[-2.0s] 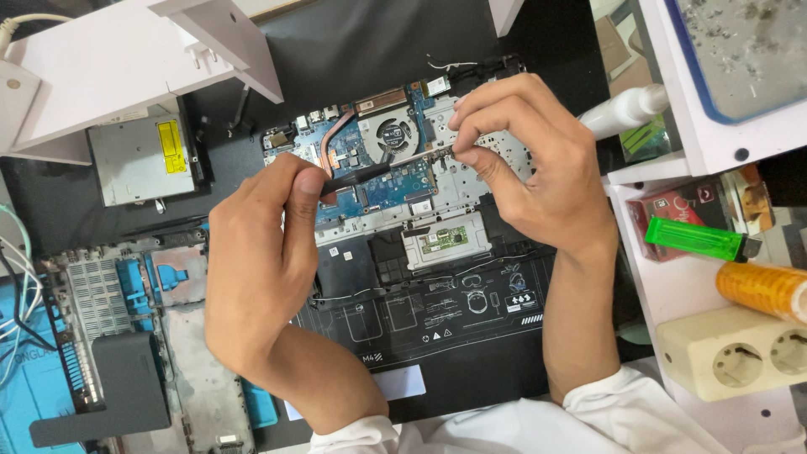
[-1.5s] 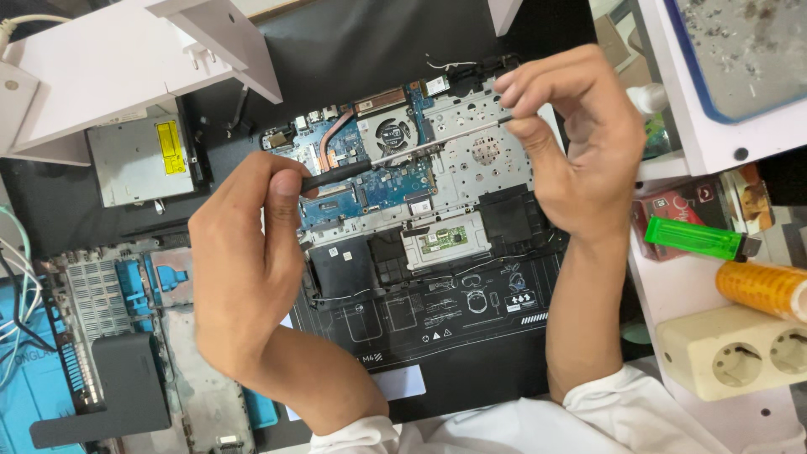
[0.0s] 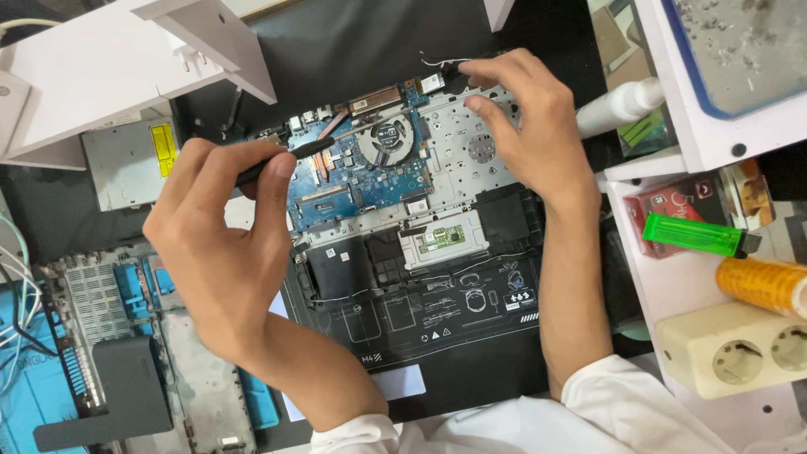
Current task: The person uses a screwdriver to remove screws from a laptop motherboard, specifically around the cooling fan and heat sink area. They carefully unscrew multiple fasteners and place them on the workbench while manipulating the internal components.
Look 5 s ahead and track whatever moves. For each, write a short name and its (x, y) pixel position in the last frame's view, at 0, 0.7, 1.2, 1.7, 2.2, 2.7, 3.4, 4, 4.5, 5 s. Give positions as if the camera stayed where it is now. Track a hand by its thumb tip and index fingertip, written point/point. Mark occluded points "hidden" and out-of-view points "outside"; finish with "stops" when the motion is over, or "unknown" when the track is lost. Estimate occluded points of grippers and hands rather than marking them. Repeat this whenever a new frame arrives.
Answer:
black-handled precision screwdriver: (328, 143) (359, 109) (404, 68) (433, 50) (438, 39) (382, 80) (386, 85) (398, 54) (414, 45) (432, 32)
left hand: (282, 157)/(270, 155) (340, 115)/(334, 117) (389, 64)/(377, 72) (425, 38)/(395, 41) (419, 25)/(412, 20) (357, 72)/(351, 72) (357, 88)/(358, 76) (372, 47)/(363, 48) (395, 36)/(374, 47) (405, 26)/(404, 22)
right hand: (468, 98)/(464, 65) (455, 113)/(444, 91) (451, 115)/(442, 93) (453, 113)/(443, 93) (454, 115)/(444, 92) (457, 91)/(463, 71) (462, 83)/(467, 78) (458, 105)/(458, 74) (454, 116)/(444, 92) (453, 118)/(443, 90)

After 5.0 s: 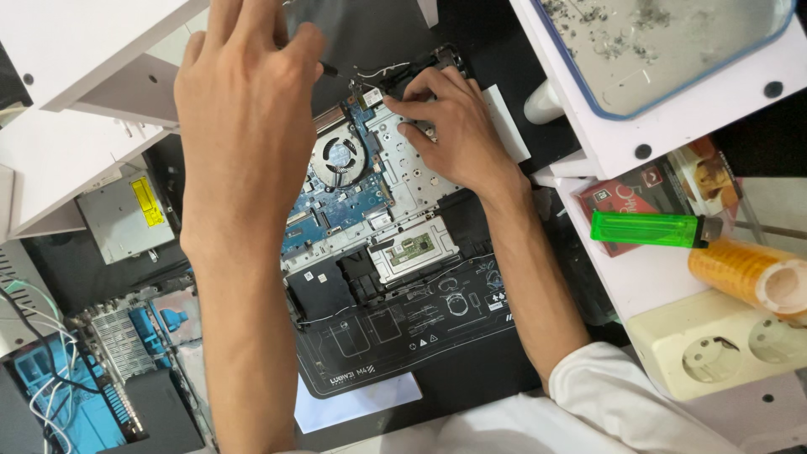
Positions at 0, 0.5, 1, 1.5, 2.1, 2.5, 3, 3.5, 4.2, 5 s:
black-handled precision screwdriver: (329, 69) (348, 81) (308, 128) (311, 161) (300, 174) (303, 177) (305, 181) (305, 181) (281, 177) (268, 168)
left hand: (300, 70)/(296, 67) (339, 78)/(310, 71) (277, 136)/(263, 134) (277, 168)/(272, 176) (261, 173)/(273, 197) (262, 172)/(278, 203) (264, 175)/(278, 202) (272, 184)/(274, 197) (246, 181)/(250, 192) (242, 178)/(231, 182)
right hand: (403, 130)/(386, 104) (401, 127)/(385, 104) (395, 102)/(397, 92) (372, 137)/(361, 130) (376, 151)/(360, 131) (372, 161)/(367, 138) (374, 154)/(373, 136) (384, 146)/(378, 138) (401, 117)/(399, 109) (388, 120)/(382, 71)

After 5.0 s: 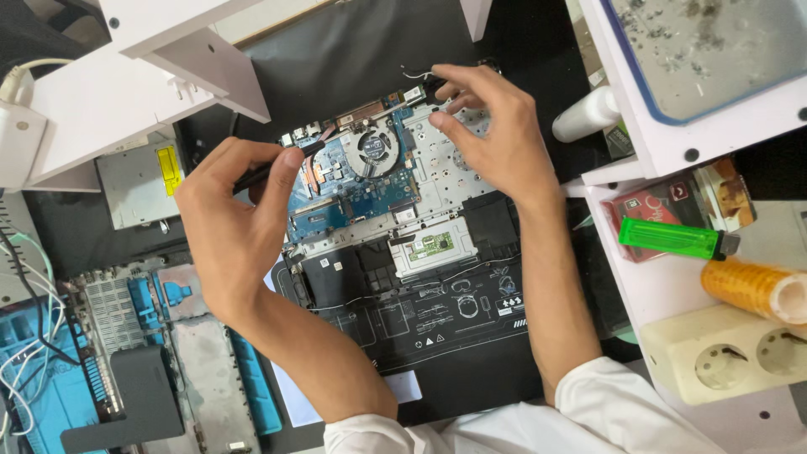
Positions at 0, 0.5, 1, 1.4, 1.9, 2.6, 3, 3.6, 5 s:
black-handled precision screwdriver: (320, 145) (336, 127) (365, 86) (379, 82) (380, 81) (378, 99) (370, 101) (369, 103) (396, 67)
left hand: (296, 151)/(283, 154) (322, 132)/(304, 132) (352, 89)/(332, 95) (370, 83)/(349, 85) (375, 73)/(350, 74) (375, 92)/(355, 83) (362, 95)/(349, 87) (367, 98)/(353, 83) (385, 64)/(373, 57)
right hand: (434, 117)/(436, 71) (438, 125)/(424, 103) (442, 124)/(425, 104) (447, 126)/(424, 104) (434, 118)/(432, 96) (429, 110)/(436, 99) (429, 112)/(435, 101) (424, 119)/(439, 107) (418, 130)/(412, 92)

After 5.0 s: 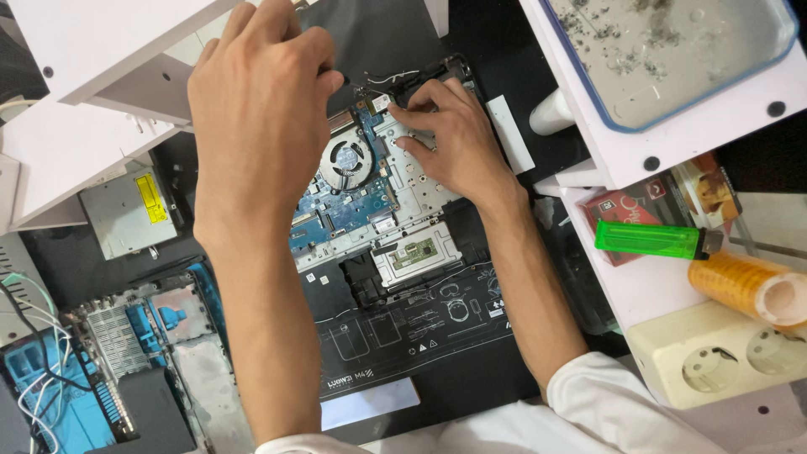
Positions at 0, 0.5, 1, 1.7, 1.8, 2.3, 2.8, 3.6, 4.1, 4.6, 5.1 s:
black-handled precision screwdriver: (345, 81) (366, 78) (300, 106) (302, 161) (313, 164) (310, 175) (316, 178) (313, 174) (290, 174) (300, 181) (287, 170)
left hand: (333, 78)/(318, 73) (325, 68)/(335, 49) (275, 112)/(261, 109) (268, 161)/(260, 163) (275, 160)/(275, 169) (273, 170)/(278, 188) (286, 177)/(278, 178) (277, 168)/(280, 188) (244, 176)/(252, 195) (269, 181)/(261, 188) (264, 178)/(253, 175)
right hand: (387, 136)/(376, 98) (396, 143)/(387, 111) (396, 123)/(409, 104) (397, 122)/(384, 106) (386, 131)/(369, 116) (387, 158)/(371, 127) (386, 177)/(386, 159) (400, 139)/(411, 125) (420, 118)/(432, 108) (415, 140)/(422, 130) (401, 143)/(402, 95)

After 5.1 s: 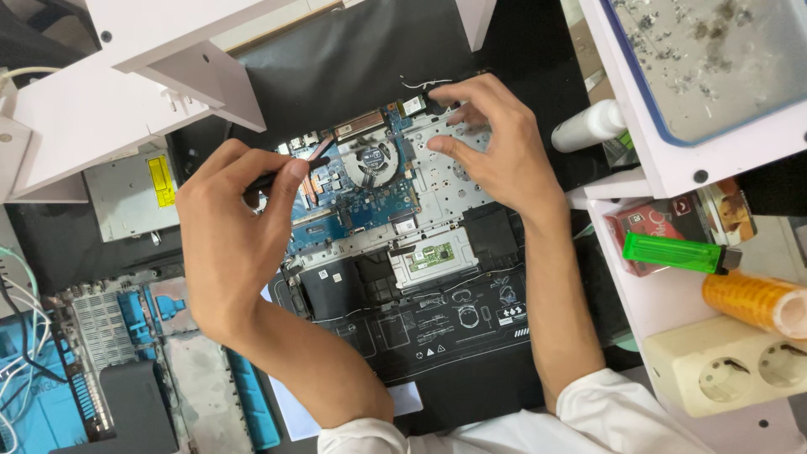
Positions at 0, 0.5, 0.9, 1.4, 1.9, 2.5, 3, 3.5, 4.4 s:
black-handled precision screwdriver: (325, 160) (321, 144) (342, 123) (381, 89) (395, 83) (418, 80) (364, 100) (336, 153) (350, 167)
left hand: (303, 165)/(291, 162) (300, 143)/(287, 143) (334, 120)/(321, 118) (365, 91)/(352, 86) (389, 78)/(370, 69) (399, 69)/(400, 55) (346, 101)/(327, 105) (310, 152)/(298, 152) (322, 159)/(314, 161)
right hand: (431, 145)/(437, 99) (435, 140)/(430, 109) (434, 136)/(423, 111) (436, 141)/(424, 115) (436, 141)/(421, 111) (435, 139)/(418, 112) (430, 133)/(438, 100) (440, 137)/(441, 122) (423, 154)/(398, 143)

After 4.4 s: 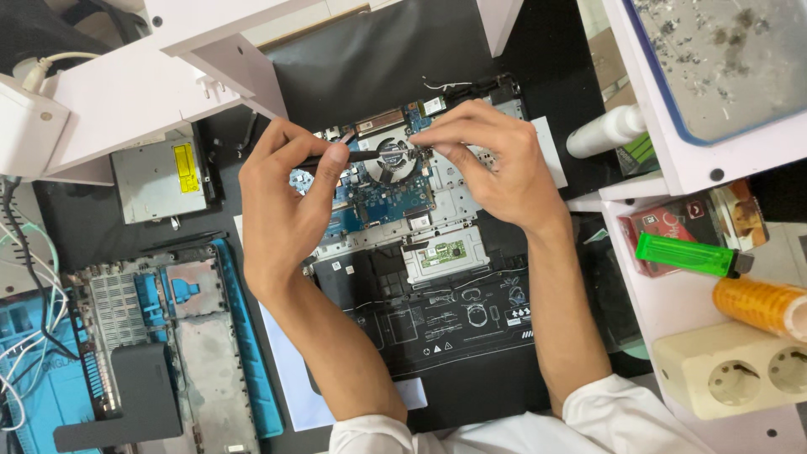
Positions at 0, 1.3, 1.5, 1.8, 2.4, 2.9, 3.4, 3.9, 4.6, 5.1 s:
black-handled precision screwdriver: (369, 155) (377, 180) (378, 176) (379, 174) (382, 177) (384, 174) (387, 170) (386, 165) (379, 167) (378, 170)
left hand: (344, 145)/(335, 147) (354, 161)/(350, 194) (357, 163)/(348, 192) (361, 168)/(350, 186) (365, 176)/(356, 186) (366, 174)/(356, 182) (372, 171)/(359, 175) (370, 173)/(355, 165) (355, 170)/(345, 165) (356, 173)/(343, 166)
right hand: (442, 146)/(418, 133) (429, 177)/(424, 156) (427, 172)/(433, 143) (429, 174)/(433, 147) (429, 177)/(436, 159) (433, 169)/(434, 156) (436, 159)/(446, 149) (445, 156)/(441, 143) (442, 167)/(441, 146) (442, 167)/(445, 151)

